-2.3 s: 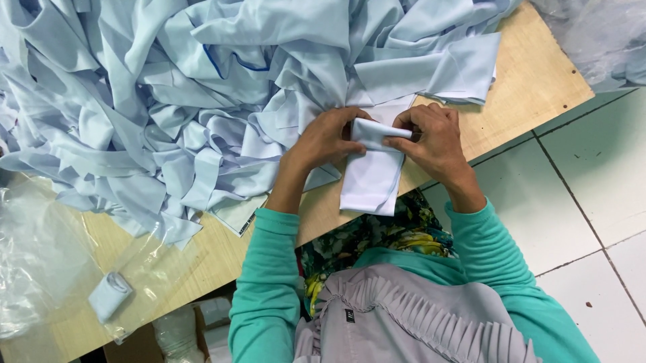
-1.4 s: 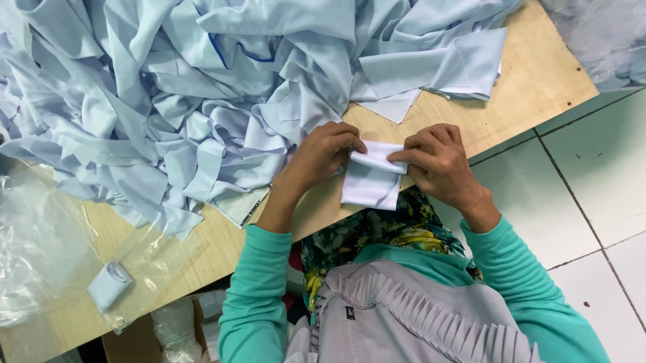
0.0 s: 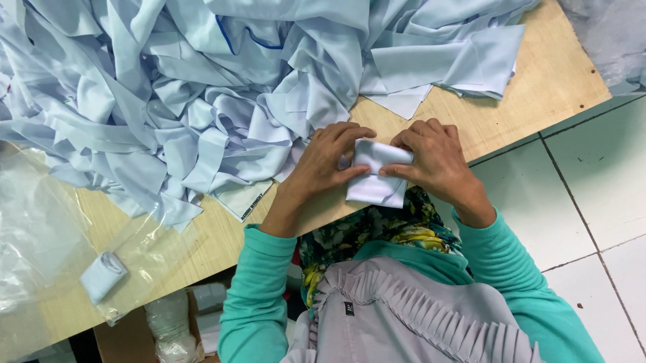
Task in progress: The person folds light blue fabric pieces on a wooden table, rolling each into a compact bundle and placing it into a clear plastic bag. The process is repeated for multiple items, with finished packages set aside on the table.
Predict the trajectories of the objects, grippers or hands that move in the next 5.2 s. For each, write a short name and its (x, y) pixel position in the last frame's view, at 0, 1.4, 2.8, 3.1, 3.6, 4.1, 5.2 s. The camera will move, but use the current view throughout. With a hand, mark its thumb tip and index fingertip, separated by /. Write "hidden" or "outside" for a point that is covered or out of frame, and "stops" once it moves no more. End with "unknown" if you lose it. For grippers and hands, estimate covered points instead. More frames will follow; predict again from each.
light blue folded fabric piece: (378, 169) (383, 160) (381, 172) (377, 173) (374, 175) (290, 191) (247, 163)
left hand: (371, 168)/(373, 132) (387, 174)/(386, 172) (360, 184)/(360, 168) (368, 180)/(351, 167) (367, 187)/(349, 174) (283, 198)/(285, 189) (247, 169)/(225, 155)
right hand: (383, 171)/(395, 150) (389, 154)/(392, 145) (389, 190)/(386, 170) (391, 183)/(393, 173) (376, 178)/(382, 163) (293, 198)/(298, 180) (250, 147)/(241, 125)

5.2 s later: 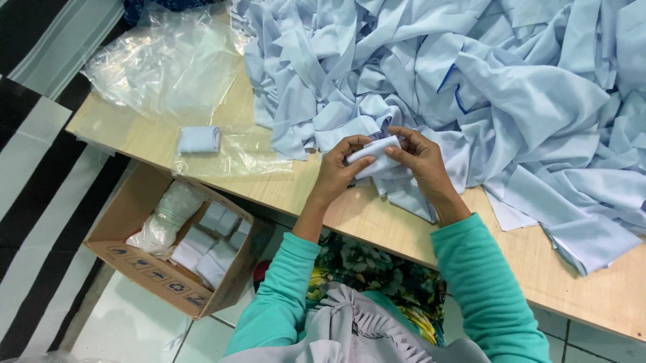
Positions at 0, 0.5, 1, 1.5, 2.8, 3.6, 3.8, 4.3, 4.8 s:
light blue folded fabric piece: (374, 157) (369, 164) (369, 168) (369, 176) (357, 168) (359, 204) (353, 200) (362, 174) (396, 148)
clear plastic bag: (232, 152) (232, 152) (232, 152) (232, 152) (232, 152) (232, 152) (232, 152) (227, 151) (297, 177)
light blue rolled fabric bundle: (199, 140) (199, 140) (199, 140) (199, 140) (199, 140) (199, 140) (199, 140) (199, 140) (276, 168)
left hand: (375, 160)/(370, 139) (367, 163)/(363, 153) (366, 160)/(364, 153) (369, 172)/(369, 161) (359, 163)/(357, 170) (361, 207)/(357, 206) (353, 198)/(352, 190) (281, 158)/(276, 156) (352, 174)/(351, 171)
right hand: (386, 149)/(391, 132) (381, 151)/(384, 144) (379, 152)/(381, 144) (373, 168)/(371, 160) (372, 165)/(371, 162) (365, 204)/(366, 194) (363, 197)/(364, 190) (369, 174)/(371, 167) (404, 146)/(408, 141)

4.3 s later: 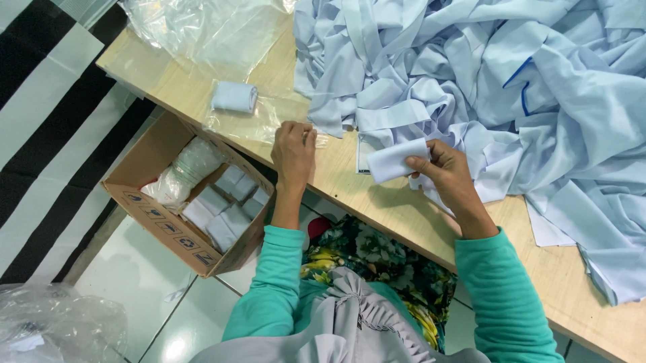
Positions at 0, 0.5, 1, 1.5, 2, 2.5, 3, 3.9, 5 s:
light blue folded fabric piece: (398, 160) (438, 139) (426, 145) (405, 160) (405, 169) (399, 174) (398, 187) (387, 183) (362, 190)
clear plastic bag: (260, 115) (332, 152) (363, 157) (378, 168) (387, 169) (390, 171) (386, 175) (376, 178) (372, 177)
light blue rolled fabric bundle: (234, 97) (312, 140) (327, 146) (338, 160) (342, 161) (351, 161) (355, 163) (341, 164) (338, 158)
left hand: (314, 131)/(309, 129) (389, 159)/(388, 155) (422, 164)/(423, 161) (421, 180)/(431, 173) (346, 182)/(343, 153) (357, 178)/(353, 152) (362, 187)/(357, 153) (389, 199)/(399, 175) (401, 203)/(410, 180)
right hand: (406, 162)/(408, 155) (448, 139)/(453, 134) (437, 148)/(439, 145) (423, 162)/(434, 169) (423, 164)/(435, 174) (415, 172)/(418, 173) (409, 187)/(400, 171) (395, 177)/(392, 170) (391, 188)/(388, 180)

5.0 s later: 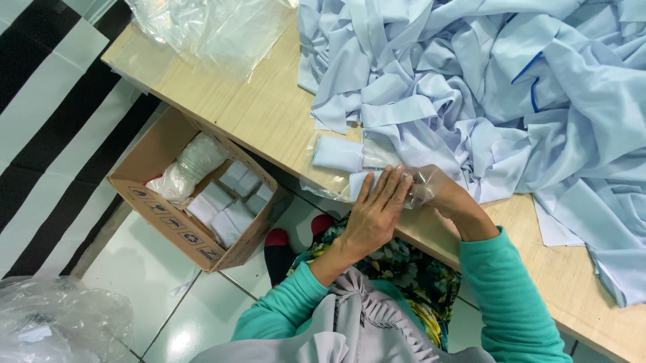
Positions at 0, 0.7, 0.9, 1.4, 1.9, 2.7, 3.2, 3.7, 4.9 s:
light blue folded fabric piece: (363, 187) (361, 190) (360, 190) (364, 195) (363, 195) (340, 177) (332, 160) (336, 148) (359, 192)
clear plastic bag: (373, 173) (375, 178) (373, 178) (378, 183) (379, 183) (374, 180) (370, 172) (369, 162) (396, 174)
light blue rolled fabric bundle: (338, 154) (344, 155) (344, 155) (347, 157) (348, 158) (344, 146) (351, 133) (356, 126) (361, 163)
left hand: (402, 201)/(412, 178) (411, 211)/(423, 189) (417, 216)/(428, 191) (364, 184)/(360, 158) (362, 181)/(362, 157) (362, 169)/(357, 144) (389, 191)/(387, 154) (397, 201)/(396, 167) (376, 168)/(378, 138)
right hand: (393, 185)/(390, 177) (388, 191)/(388, 183) (385, 196)/(385, 188) (375, 200)/(381, 202) (381, 208)/(378, 197) (377, 197)/(364, 194) (373, 211)/(361, 202) (375, 208)/(365, 192) (447, 170)/(438, 169)

